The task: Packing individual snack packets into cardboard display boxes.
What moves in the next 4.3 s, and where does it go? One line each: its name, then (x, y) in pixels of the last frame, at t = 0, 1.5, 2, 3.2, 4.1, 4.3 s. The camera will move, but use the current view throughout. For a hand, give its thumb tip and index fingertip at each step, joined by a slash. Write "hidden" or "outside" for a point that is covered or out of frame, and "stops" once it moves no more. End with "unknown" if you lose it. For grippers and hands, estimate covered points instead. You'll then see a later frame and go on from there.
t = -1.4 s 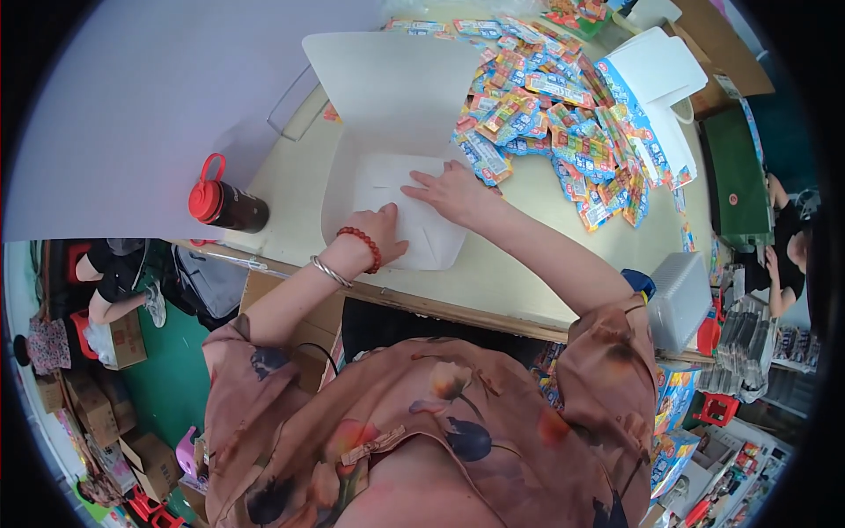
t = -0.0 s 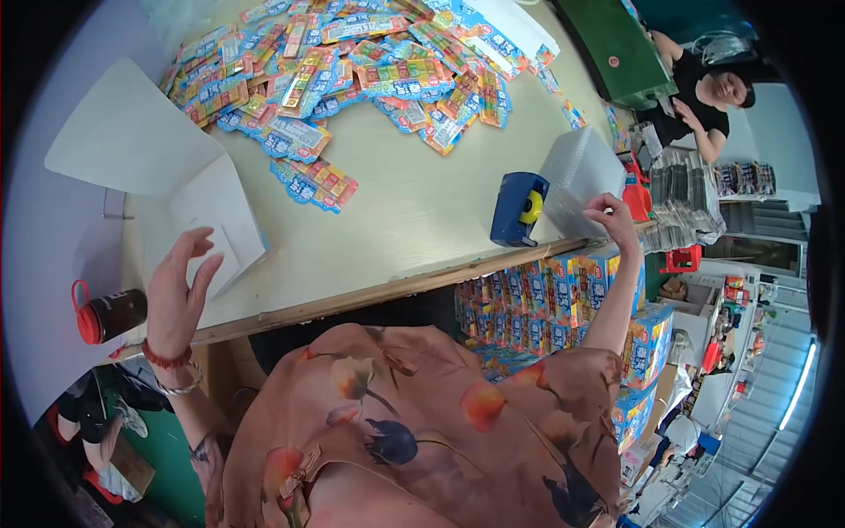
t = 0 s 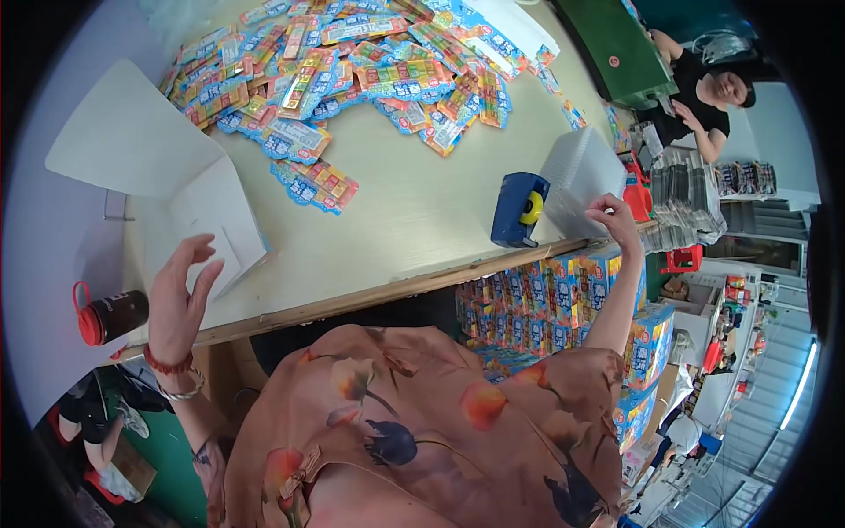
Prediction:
white cardboard display box: (178, 193) (178, 193) (181, 188) (155, 190) stops
clear plastic tray: (582, 182) (202, 297) (195, 232) (177, 227) stops
stack of colorful snack packets: hidden hidden hidden (396, 87) (401, 118) (396, 140)
left hand: (214, 259)/(205, 235) (225, 266)/(121, 241) (207, 235)/(167, 211) (386, 77)/(368, 32) (382, 123)/(368, 102) (373, 133)/(361, 117)
right hand: (588, 213)/(591, 209) (333, 210)/(310, 204) (233, 197)/(222, 166) (399, 99)/(449, 44) (433, 123)/(415, 95) (411, 134)/(400, 113)

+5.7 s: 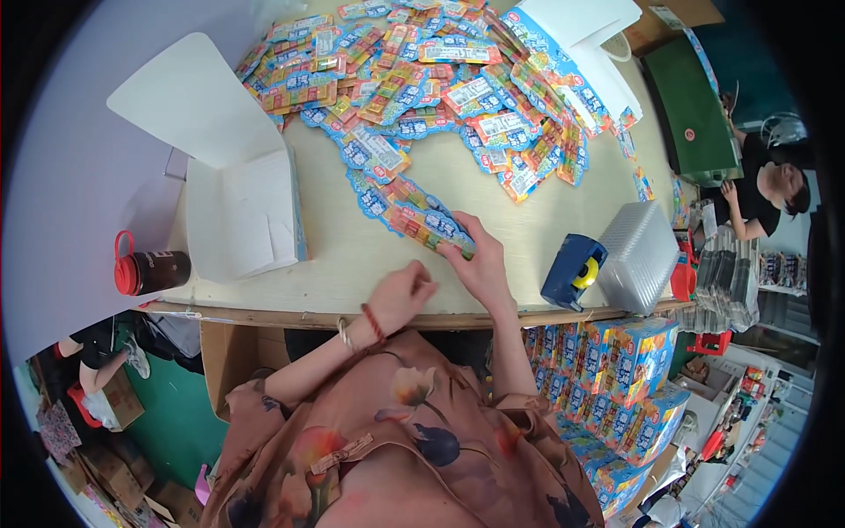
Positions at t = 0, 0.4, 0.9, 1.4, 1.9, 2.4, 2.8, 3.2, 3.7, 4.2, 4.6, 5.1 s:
stack of colorful snack packets: (433, 230) (398, 257) (428, 260) (426, 262) (426, 265) (424, 268) (424, 269) (419, 263) (441, 237) (443, 235) (437, 252) (390, 282)
colorful snack packet: (475, 95) (475, 95) (475, 95) (465, 90) (468, 75) (463, 66) (463, 75) (459, 159) (445, 166) (464, 183) (450, 177) (389, 256)
left hand: (436, 286)/(425, 273) (399, 281)/(386, 217) (402, 271)/(405, 235) (399, 274)/(401, 251) (396, 276)/(405, 249) (394, 278)/(405, 250) (394, 280)/(405, 252) (394, 279)/(394, 240) (415, 252)/(420, 211) (412, 247)/(421, 212) (407, 264)/(415, 236) (369, 284)/(357, 238)
right hand: (442, 247)/(451, 217) (409, 270)/(403, 229) (522, 150)/(502, 106) (499, 122)/(483, 98) (486, 108)/(461, 73) (483, 93)/(458, 48) (487, 97)/(456, 57) (486, 177)/(458, 143) (465, 182)/(442, 159) (483, 153)/(482, 151) (477, 195)/(462, 165) (423, 257)/(418, 244)

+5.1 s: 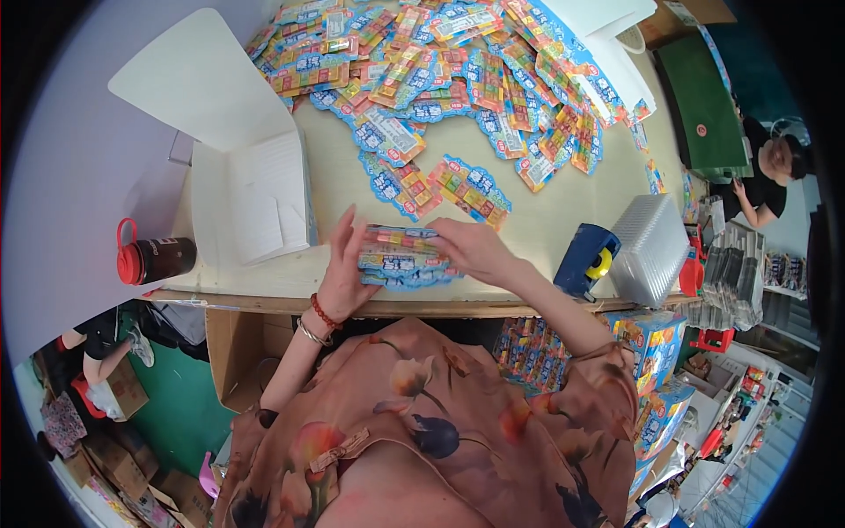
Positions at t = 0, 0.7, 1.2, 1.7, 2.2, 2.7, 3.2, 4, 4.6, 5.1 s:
stack of colorful snack packets: (404, 268) (417, 253) (420, 259) (414, 251) (421, 255) (422, 258) (426, 247) stops
colorful snack packet: (470, 190) (468, 207) hidden hidden hidden hidden hidden hidden hidden hidden
colorful snack packet: (389, 136) (389, 136) (382, 133) (417, 218) hidden hidden hidden hidden hidden hidden
colorful snack packet: (403, 186) (403, 186) (403, 186) (403, 186) (399, 188) (420, 199) hidden hidden hidden hidden
colorful snack packet: hidden hidden hidden hidden hidden hidden (474, 90) (479, 131) (465, 127) (444, 185)
left hand: (382, 270)/(372, 223) (398, 273)/(403, 234) (398, 281)/(405, 227) (395, 269)/(397, 218) (387, 278)/(406, 230) (397, 282)/(409, 222) (401, 276)/(414, 207) (401, 274)/(414, 205) (398, 276)/(407, 201) (389, 272)/(400, 198)
right hand: (438, 243)/(433, 230) (479, 203)/(494, 192) (413, 159)/(386, 140) (470, 213)/(456, 207) (404, 169)/(374, 167) (442, 206)/(454, 186) (445, 103)/(466, 116) (506, 121)/(516, 124) (448, 139)/(464, 115) (468, 170)/(463, 164)

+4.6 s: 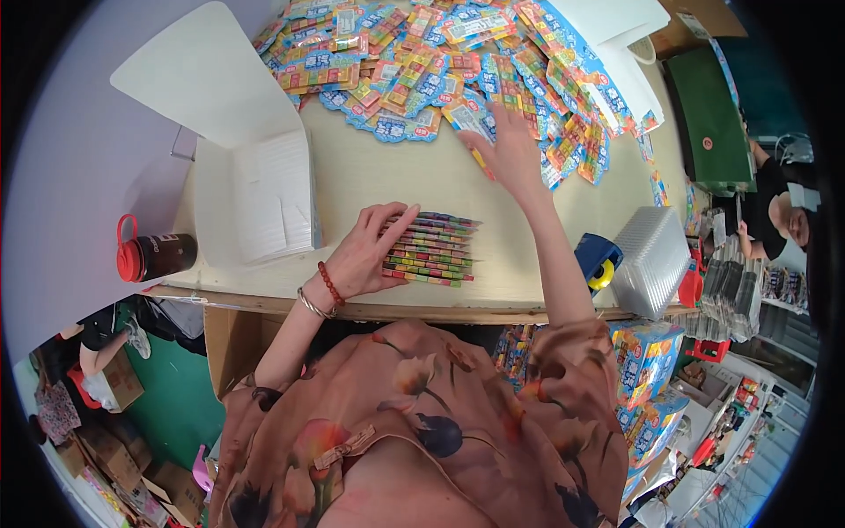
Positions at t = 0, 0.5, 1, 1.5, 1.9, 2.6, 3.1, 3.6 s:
colorful snack packet: (475, 132) (452, 190) (476, 205) (430, 201) hidden hidden hidden hidden
left hand: (402, 279)/(415, 204) (393, 275)/(408, 202) (397, 275)/(406, 201) (406, 270)/(367, 175) (409, 278)/(369, 181) stops
right hand: (457, 143)/(475, 119) (477, 176)/(472, 169) (505, 197)/(494, 182) (467, 207)/(459, 151) (498, 227)/(478, 191) (493, 243)/(480, 197) (464, 240)/(467, 201) (464, 235)/(472, 205)

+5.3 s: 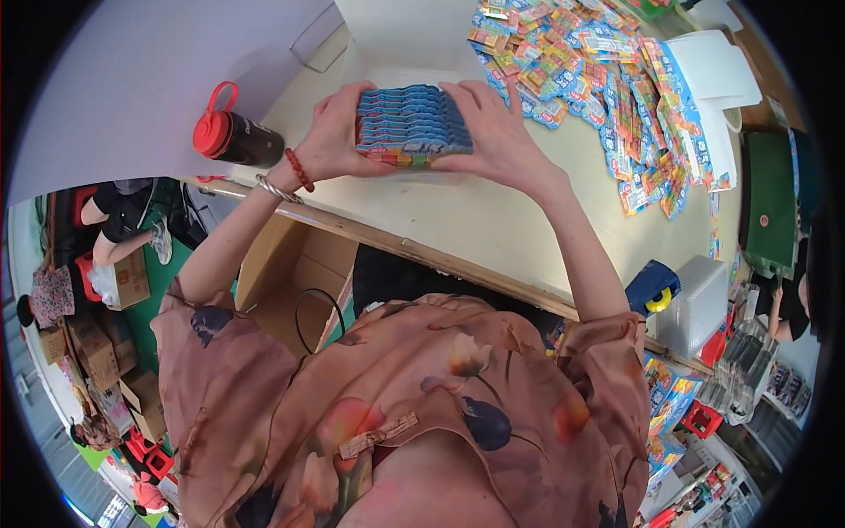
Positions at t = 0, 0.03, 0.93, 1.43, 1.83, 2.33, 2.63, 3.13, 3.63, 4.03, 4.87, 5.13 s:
white cardboard display box: (409, 73) (409, 73) (408, 90) (410, 73) (406, 63) stops
stack of colorful snack packets: (412, 125) (414, 125) (402, 141) (407, 142) (416, 147) (416, 139) stops
bunch of colorful snack packets: hidden hidden hidden hidden hidden (658, 120) (649, 113) (613, 111) (581, 157) (567, 168) (584, 164) (583, 163)
left hand: (387, 167)/(374, 85) (388, 167)/(375, 86) (376, 172)/(376, 96) (402, 148)/(385, 95) (400, 135)/(411, 85) (590, 172)/(585, 155) (610, 147)/(579, 133) (603, 119)/(568, 103) (566, 154)/(537, 115) (550, 160)/(523, 117) (587, 157)/(562, 118) (566, 140)/(546, 121)
right hand: (442, 162)/(449, 90) (440, 157)/(449, 91) (442, 165)/(439, 166) (431, 174)/(436, 171) (564, 146)/(574, 134) (669, 133)/(676, 138) (659, 122)/(666, 116) (617, 125)/(644, 130) (606, 162)/(629, 165) (597, 168)/(609, 165) (574, 193)/(601, 192) (580, 194)/(605, 194)

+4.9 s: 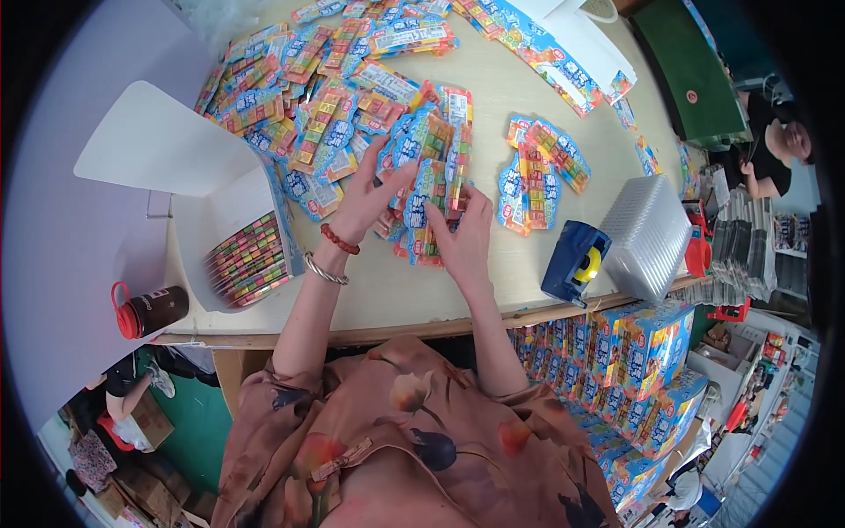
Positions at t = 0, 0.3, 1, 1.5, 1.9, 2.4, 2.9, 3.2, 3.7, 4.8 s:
bunch of colorful snack packets: (425, 172) (429, 168) (437, 167) (443, 163) (440, 161) (444, 164) (443, 184) (426, 210) (415, 236) (419, 254)
colorful snack packet: hidden hidden hidden hidden hidden hidden (446, 139) (436, 162) (485, 153) (457, 199)
left hand: (413, 170)/(383, 138) (396, 159)/(377, 147) (429, 204)/(386, 145) (457, 213)/(422, 166) (457, 206)/(428, 165) (446, 208)/(420, 161) (431, 218)/(418, 167) (405, 250)/(405, 198) (391, 267)/(394, 214) (406, 289)/(391, 235)
right hand: (431, 207)/(465, 185) (438, 203)/(473, 183) (458, 182)/(489, 164) (453, 185)/(479, 167) (432, 223)/(468, 190) (493, 168)/(492, 155) (457, 99)/(452, 83) (453, 159)/(440, 132) (506, 155)/(515, 151) (478, 201)/(485, 184)

